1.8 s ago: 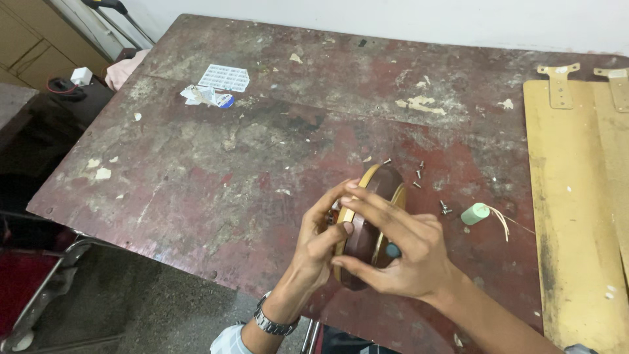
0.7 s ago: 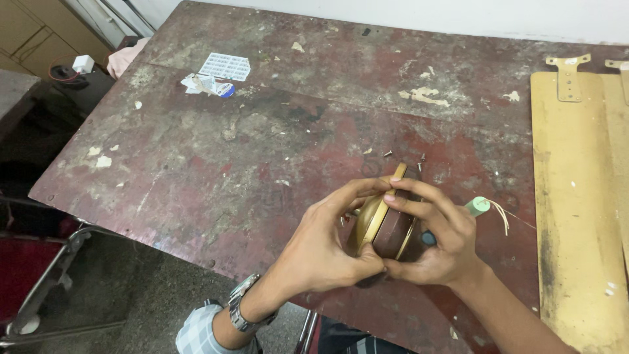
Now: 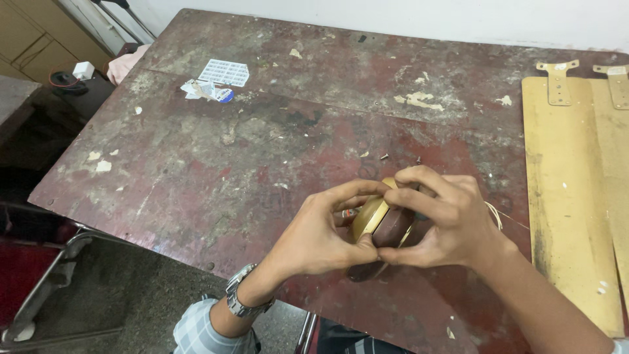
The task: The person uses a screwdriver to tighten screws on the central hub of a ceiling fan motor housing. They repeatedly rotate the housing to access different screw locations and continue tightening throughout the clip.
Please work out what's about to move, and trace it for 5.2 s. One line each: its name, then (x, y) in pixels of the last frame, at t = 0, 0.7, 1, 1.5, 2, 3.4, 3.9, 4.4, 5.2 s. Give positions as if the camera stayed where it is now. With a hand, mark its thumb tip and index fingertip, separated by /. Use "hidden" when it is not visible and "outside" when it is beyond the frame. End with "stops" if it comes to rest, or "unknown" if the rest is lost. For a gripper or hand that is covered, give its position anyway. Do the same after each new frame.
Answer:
gold and brown ceiling fan motor housing: (383, 226) (382, 228) (387, 226) (396, 213) (393, 208) (398, 196) (401, 195) (401, 191) (405, 185)
screwdriver with dark green handle: (422, 225) (417, 212) hidden hidden hidden (429, 231) (432, 231) (434, 226) (453, 231)
left hand: (372, 241)/(387, 189) (368, 239)/(387, 196) (371, 250)/(392, 187) (384, 261)/(406, 178) (375, 245)/(394, 166) (400, 217)/(393, 162) (402, 210)/(395, 164) (402, 207)/(396, 161) (392, 228)/(384, 174)
right hand: (381, 248)/(391, 195) (376, 247)/(388, 195) (384, 242)/(395, 189) (391, 253)/(407, 200) (375, 282)/(396, 196) (374, 255)/(416, 207) (376, 251)/(416, 207) (376, 247)/(416, 200) (394, 238)/(437, 183)

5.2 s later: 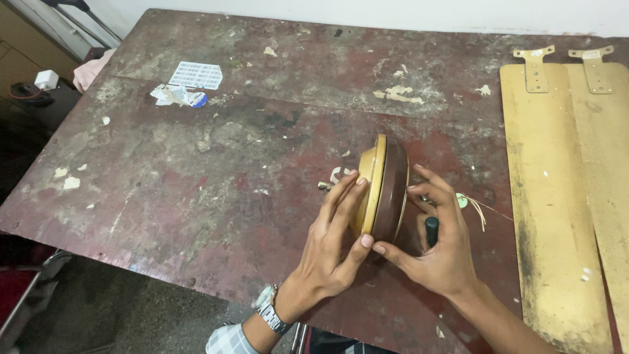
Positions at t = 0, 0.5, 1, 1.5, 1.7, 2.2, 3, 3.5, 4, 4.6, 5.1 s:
gold and brown ceiling fan motor housing: (381, 190) (384, 189) (395, 193) (400, 193) (397, 192) (400, 195) (423, 243) (396, 258) (393, 253) (380, 265) (381, 263)
screwdriver with dark green handle: (431, 234) (431, 233) (435, 228) (434, 228) (433, 226) (446, 245) (478, 280) (464, 298) (481, 273) (505, 246) (447, 223)
left hand: (370, 236)/(359, 181) (364, 251)/(367, 179) (401, 253)/(391, 173) (405, 268)/(424, 189) (408, 262)/(420, 187) (371, 235)/(369, 185) (425, 296)/(413, 236) (382, 230)/(372, 192) (375, 211)/(360, 195) (364, 211)/(367, 205) (364, 211)/(372, 208)
right hand: (375, 244)/(413, 186) (379, 243)/(416, 172) (398, 239)/(430, 166) (403, 246)/(434, 169) (397, 245)/(435, 167) (406, 253)/(443, 181) (444, 277)/(462, 219) (420, 310)/(439, 239) (430, 285)/(443, 221) (541, 235)/(510, 255) (495, 218)/(492, 248)

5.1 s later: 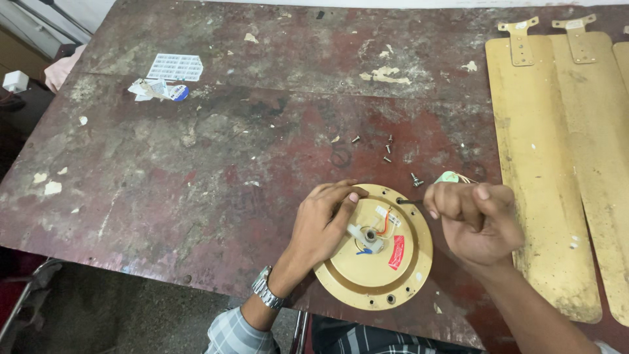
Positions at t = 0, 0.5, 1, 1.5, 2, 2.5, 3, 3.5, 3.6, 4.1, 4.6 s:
gold and brown ceiling fan motor housing: (374, 247) (372, 248) (381, 250) (389, 256) (400, 257) (399, 255) (401, 255) (400, 257) (399, 256) (403, 261) (406, 265)
screwdriver with dark green handle: (437, 203) (441, 207) (446, 197) (471, 258) (389, 283) (376, 293) (378, 302) (368, 294) (369, 295) (386, 283) (396, 294)
left hand: (353, 196)/(361, 193) (359, 196)/(358, 180) (324, 196)/(356, 188) (322, 217)/(349, 200) (325, 234)/(352, 208) (334, 230)/(350, 208) (335, 229)/(351, 211) (333, 233)/(348, 213) (332, 233)/(348, 212) (337, 244)/(350, 220) (360, 265)/(366, 241)
right hand: (484, 194)/(482, 224) (492, 199)/(483, 233) (506, 171)/(499, 216) (582, 309)/(561, 314) (457, 338)/(449, 328) outside/(425, 351) outside (370, 318)/(396, 324) (373, 339)/(397, 339) (435, 282)/(446, 304) (444, 280)/(460, 308)

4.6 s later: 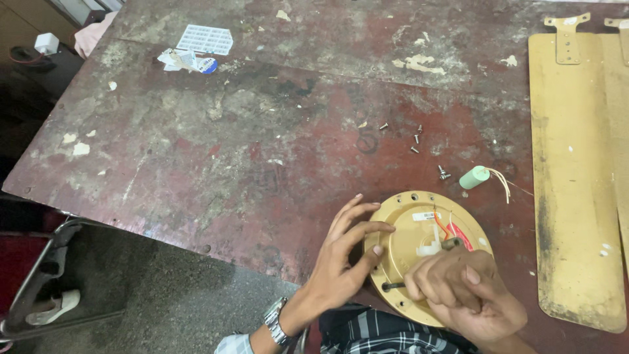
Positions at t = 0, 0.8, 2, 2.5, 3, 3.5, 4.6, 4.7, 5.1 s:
gold and brown ceiling fan motor housing: (429, 257) (444, 277) (414, 236) (412, 234) (408, 233) (407, 231) (404, 227) (402, 225) (378, 208)
screwdriver with dark green handle: (418, 284) (463, 340) (484, 309) (474, 309) (495, 291) (496, 287) (556, 248) (547, 251) (450, 240)
left hand: (380, 252)/(389, 228) (456, 295)/(465, 263) (424, 226)/(420, 208) (423, 224)/(417, 213) (425, 236)/(412, 215) (424, 238)/(411, 214) (412, 231)/(404, 206) (401, 222)/(398, 202) (346, 201)/(354, 183)
right hand: (472, 275)/(483, 305) outside outside/(515, 351) outside/(494, 348) (444, 297)/(504, 303) (475, 316)/(520, 326) (566, 238)/(589, 283) (558, 225)/(572, 267) (421, 226)/(426, 181)

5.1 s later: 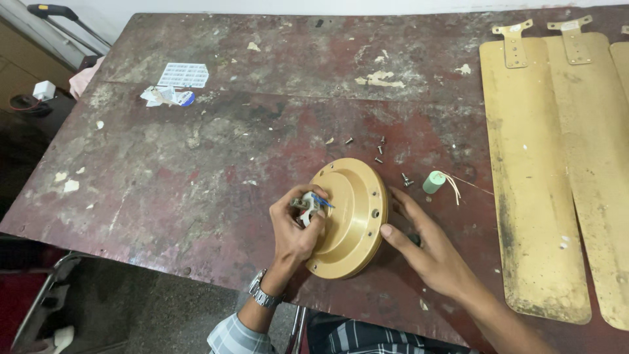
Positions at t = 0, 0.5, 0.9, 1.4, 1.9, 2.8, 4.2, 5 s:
gold and brown ceiling fan motor housing: (346, 217) (324, 213) (327, 213) (329, 213) (345, 215) (358, 219) stops
screwdriver with dark green handle: (415, 241) (402, 235) (396, 231) (397, 232) (442, 230) (411, 192) (447, 225) (442, 207)
left hand: (316, 212)/(323, 195) (290, 209)/(297, 193) (295, 210)/(301, 194) (296, 212)/(304, 195) (322, 214)/(326, 196) (365, 222)/(360, 198) (386, 222)/(363, 197) (374, 210)/(363, 194)
right hand: (385, 230)/(389, 188) (366, 221)/(364, 183) (358, 221)/(362, 172) (365, 221)/(365, 171) (461, 190)/(451, 185) (398, 133)/(409, 170) (442, 203)/(437, 228) (440, 196)/(420, 200)

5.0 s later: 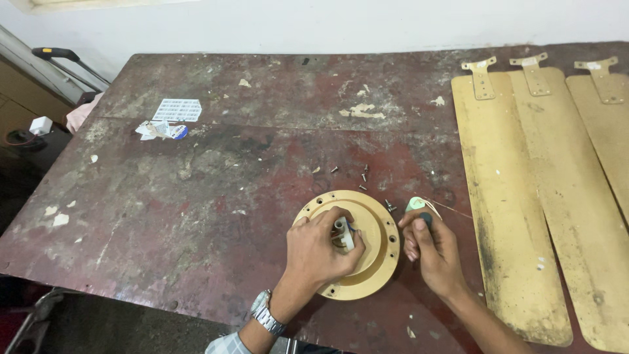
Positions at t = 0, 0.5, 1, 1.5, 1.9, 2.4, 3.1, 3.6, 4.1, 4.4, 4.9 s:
gold and brown ceiling fan motor housing: (346, 245) (344, 223) stops
screwdriver with dark green handle: (421, 232) (427, 229) (416, 230) (420, 227) (418, 226) (416, 224) (414, 223) (415, 222) (415, 220) (415, 221) (423, 228)
left hand: (357, 237)/(346, 222) (353, 214)/(346, 197) (353, 228)/(343, 200) (334, 206)/(317, 208) (346, 217)/(321, 221) (346, 213)/(325, 206) (337, 212)/(336, 194) stops
right hand: (418, 222)/(401, 226) (436, 228)/(419, 220) (413, 235)/(406, 225) (415, 228)/(408, 221) (413, 227)/(406, 221) (410, 226)/(403, 220) (406, 225)/(399, 219) (406, 224)/(399, 218) (406, 222)/(400, 218) (405, 224)/(399, 217) (415, 233)/(407, 220)

